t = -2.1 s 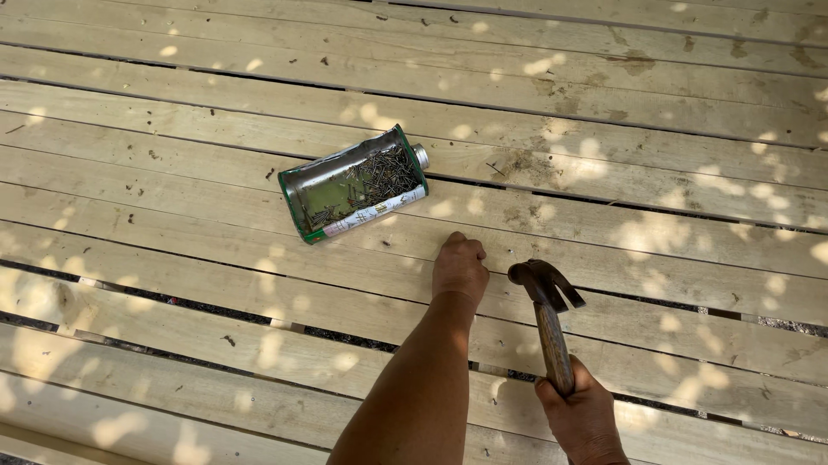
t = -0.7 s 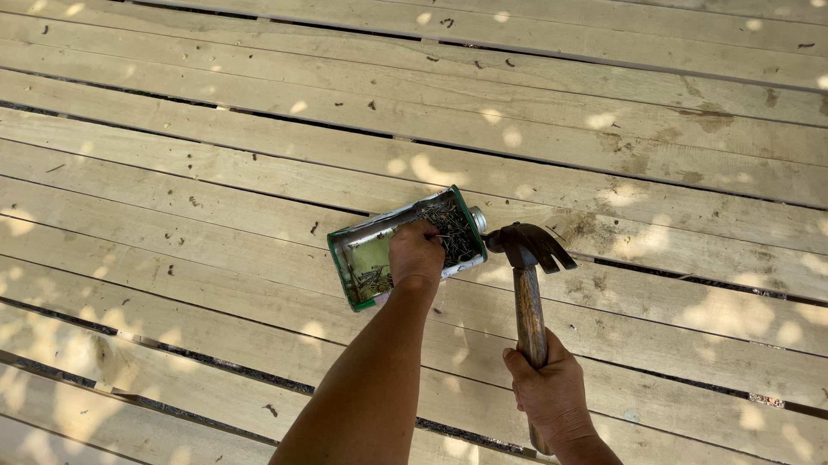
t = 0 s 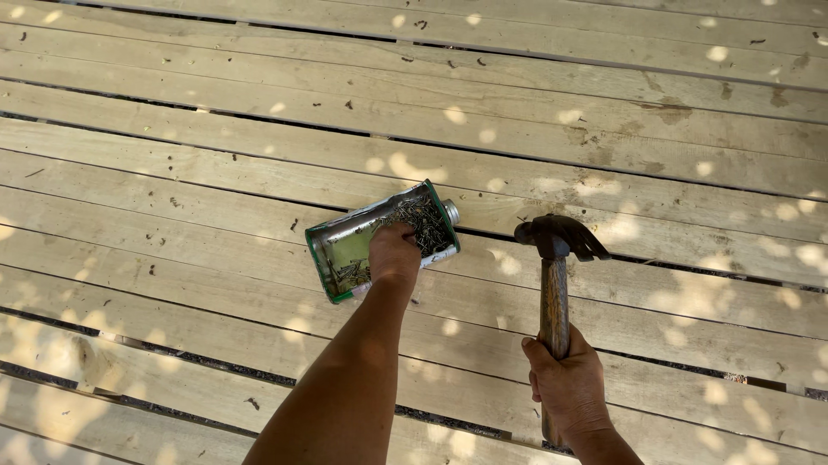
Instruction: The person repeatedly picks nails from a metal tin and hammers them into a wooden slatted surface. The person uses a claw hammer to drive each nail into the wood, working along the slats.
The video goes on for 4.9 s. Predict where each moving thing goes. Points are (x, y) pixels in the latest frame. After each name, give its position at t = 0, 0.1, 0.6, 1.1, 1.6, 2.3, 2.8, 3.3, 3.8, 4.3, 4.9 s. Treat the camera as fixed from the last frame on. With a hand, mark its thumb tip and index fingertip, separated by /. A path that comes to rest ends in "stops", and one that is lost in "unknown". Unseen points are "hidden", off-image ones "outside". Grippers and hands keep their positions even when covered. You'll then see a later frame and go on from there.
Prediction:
claw hammer with wooden handle: (555, 304) (557, 303) (560, 300) (560, 297) (573, 299) (603, 314) (601, 324) (590, 328) (584, 321) (580, 324) (566, 322)
small metal nail: hidden hidden hidden hidden (386, 224) (503, 258) (520, 264) (521, 264) (522, 263) (528, 267) hidden
left hand: (412, 238)/(409, 227) (422, 243)/(405, 223) (401, 228)/(404, 225) (386, 234)/(395, 219) (382, 228)/(390, 221) (506, 256)/(513, 254) (522, 261)/(528, 260) (533, 263)/(534, 263) (529, 259)/(530, 258) (530, 269)/(533, 268) (526, 269)/(528, 266)
right hand: (524, 339)/(534, 349) (527, 341)/(536, 349) (531, 338)/(542, 347) (531, 335)/(541, 346) (544, 336)/(552, 347) (571, 348)/(576, 358) (570, 357)/(577, 369) (563, 365)/(572, 376) (559, 359)/(567, 368) stops

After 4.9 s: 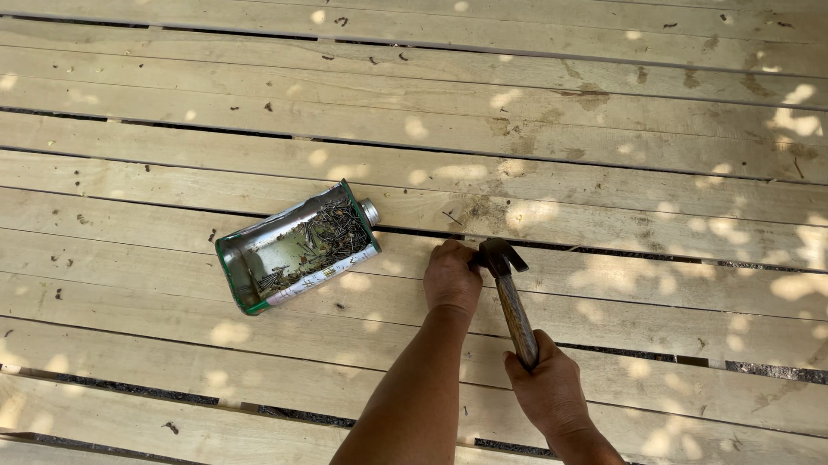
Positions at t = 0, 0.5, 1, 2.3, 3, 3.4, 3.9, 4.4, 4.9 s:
claw hammer with wooden handle: (514, 314) (512, 311) (522, 301) (548, 310) (518, 313) (529, 316) (521, 314) (518, 303) (532, 302)
left hand: (476, 264)/(477, 261) (462, 265)/(465, 265) (461, 269)/(465, 262) (452, 284)/(461, 245) (459, 285)/(457, 245) stops
right hand: (506, 357)/(517, 363) (510, 358)/(517, 363) (512, 343)/(523, 344) (514, 343)/(527, 348) (505, 356)/(514, 355) (508, 349)/(519, 347) stops

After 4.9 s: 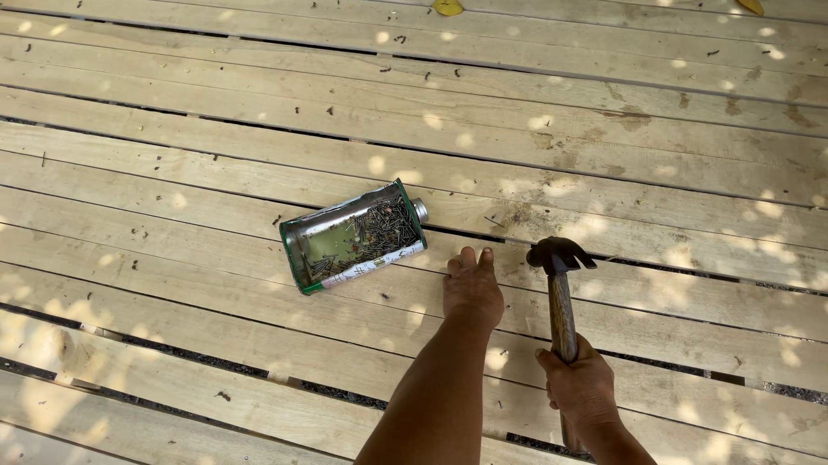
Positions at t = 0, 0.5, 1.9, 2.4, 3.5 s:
claw hammer with wooden handle: (561, 314) (495, 301) (471, 289) (489, 286) (565, 281)
left hand: (487, 297)/(483, 251) (420, 251)/(427, 240) (392, 245)/(404, 233) (385, 237)/(390, 225) (510, 222)/(512, 224)
right hand: (537, 354)/(544, 355) (469, 339)/(480, 349) (441, 325)/(451, 328) (463, 324)/(475, 328) (533, 315)/(546, 328)

